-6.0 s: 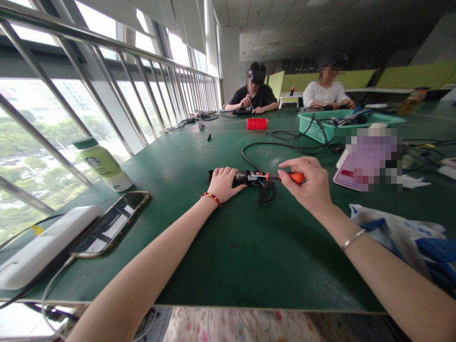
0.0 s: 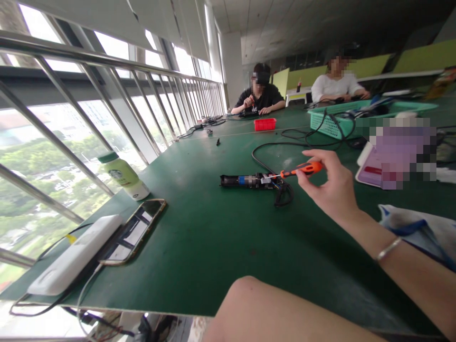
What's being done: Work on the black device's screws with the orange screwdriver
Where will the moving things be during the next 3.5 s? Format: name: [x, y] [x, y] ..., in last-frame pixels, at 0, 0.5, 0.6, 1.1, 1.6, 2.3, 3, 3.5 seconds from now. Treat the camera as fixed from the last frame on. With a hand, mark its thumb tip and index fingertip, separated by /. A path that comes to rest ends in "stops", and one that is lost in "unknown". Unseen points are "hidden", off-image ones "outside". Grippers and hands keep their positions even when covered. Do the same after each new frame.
right hand: [299, 174]/[302, 155] [295, 174]/[301, 161] [296, 173]/[301, 163] [295, 174]/[299, 163] [299, 173]/[304, 156] [295, 175]/[298, 165] [296, 176]/[300, 162] [298, 172]/[301, 163]

